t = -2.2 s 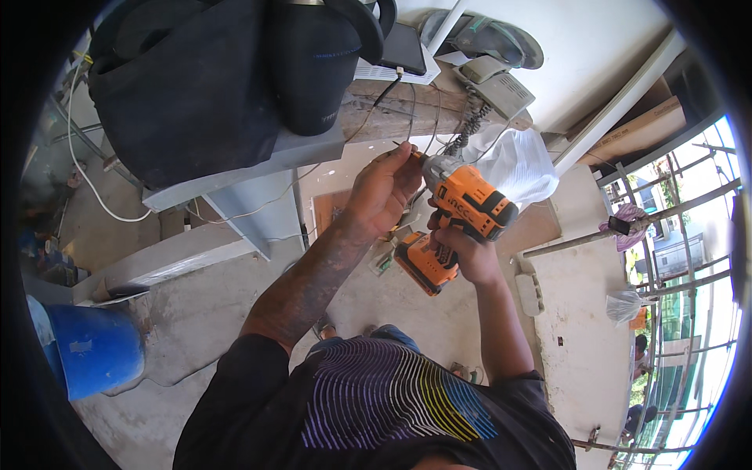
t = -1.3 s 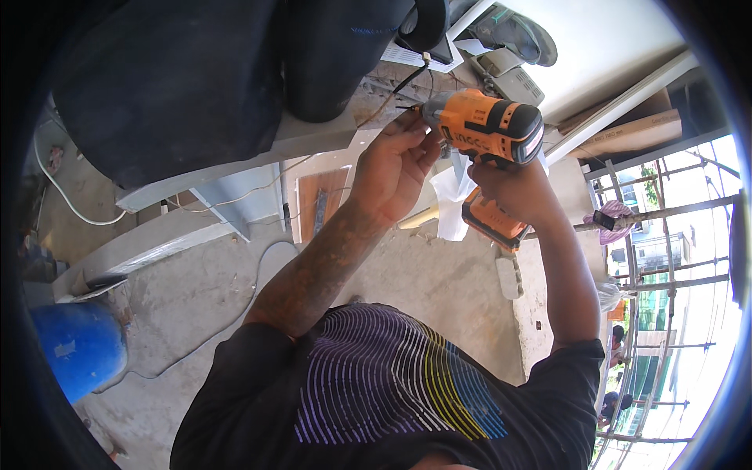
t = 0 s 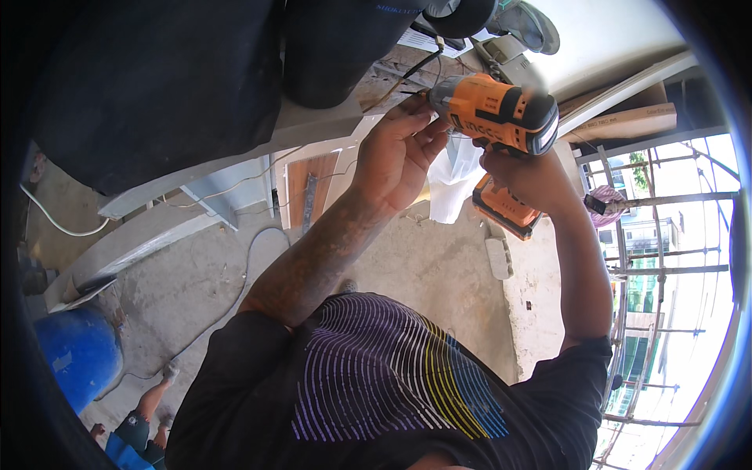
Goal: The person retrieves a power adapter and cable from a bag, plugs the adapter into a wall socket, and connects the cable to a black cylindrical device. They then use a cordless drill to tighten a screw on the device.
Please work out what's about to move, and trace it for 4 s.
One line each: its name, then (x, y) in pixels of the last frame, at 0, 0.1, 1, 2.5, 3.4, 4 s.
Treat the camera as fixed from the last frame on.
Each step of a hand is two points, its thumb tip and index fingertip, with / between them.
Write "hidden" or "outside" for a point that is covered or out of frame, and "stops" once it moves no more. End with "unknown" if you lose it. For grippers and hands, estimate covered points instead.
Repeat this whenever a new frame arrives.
orange cordless drill: (498, 123) (498, 122) (503, 114) (495, 109) (493, 183) (421, 250)
left hand: (423, 115)/(426, 99) (423, 117)/(425, 100) (421, 116)/(428, 101) (427, 171)/(436, 153) (210, 404)/(156, 316) unknown
right hand: (486, 160)/(480, 141) (487, 160)/(480, 141) (490, 151)/(483, 131) (489, 149)/(486, 135) (488, 219)/(482, 183) (419, 270)/(418, 256)

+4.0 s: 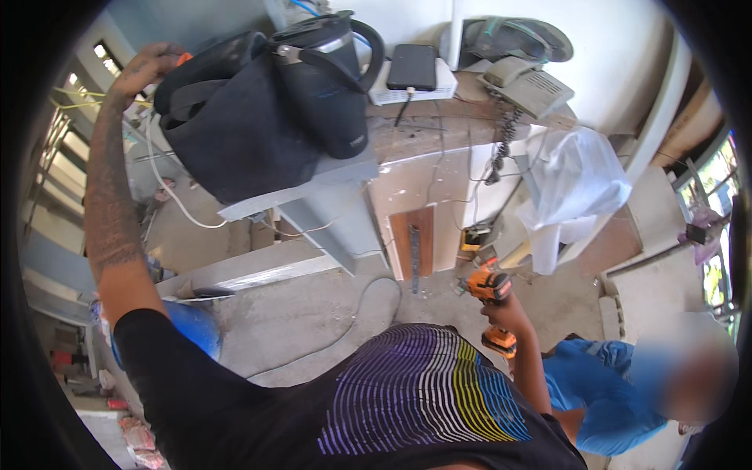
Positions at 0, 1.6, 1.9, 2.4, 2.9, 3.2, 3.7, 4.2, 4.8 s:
orange cordless drill: (490, 291) (458, 299) (472, 301) (495, 286) (473, 222) (456, 223) (448, 207) (438, 201) (439, 208)
black cylindrical speaker with orange strap: (211, 65) hidden (475, 305) (435, 226) (434, 205) (448, 196) (439, 184) (419, 183) (423, 184)
right hand: (485, 311)/(487, 298) (464, 317)/(463, 312) (471, 317)/(471, 314) (484, 301)/(487, 299) (436, 236)/(446, 219) (414, 236)/(436, 210) (408, 213)/(441, 186) (405, 207)/(441, 185) (438, 200)/(436, 189)

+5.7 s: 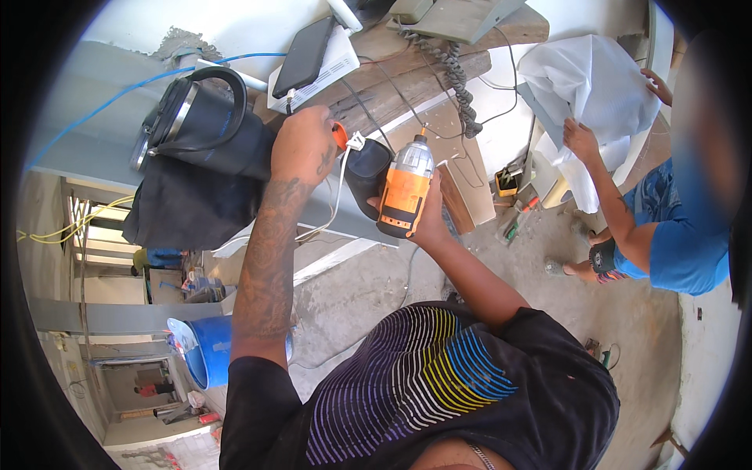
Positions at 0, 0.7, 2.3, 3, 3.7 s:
orange cordless drill: (405, 190) (399, 196) (423, 200) (439, 197) (493, 227)
black cylindrical speaker with orange strap: (368, 173) (364, 174) (363, 163) (371, 157) (359, 163)
left hand: (328, 122)/(324, 128) (330, 138)/(337, 130) (319, 124)/(323, 120) (318, 124)/(322, 121) (306, 206)/(303, 189)
right hand: (372, 204)/(402, 168) (384, 201)/(399, 176) (399, 213)/(419, 180) (412, 212)/(436, 181) (477, 244)/(483, 220)

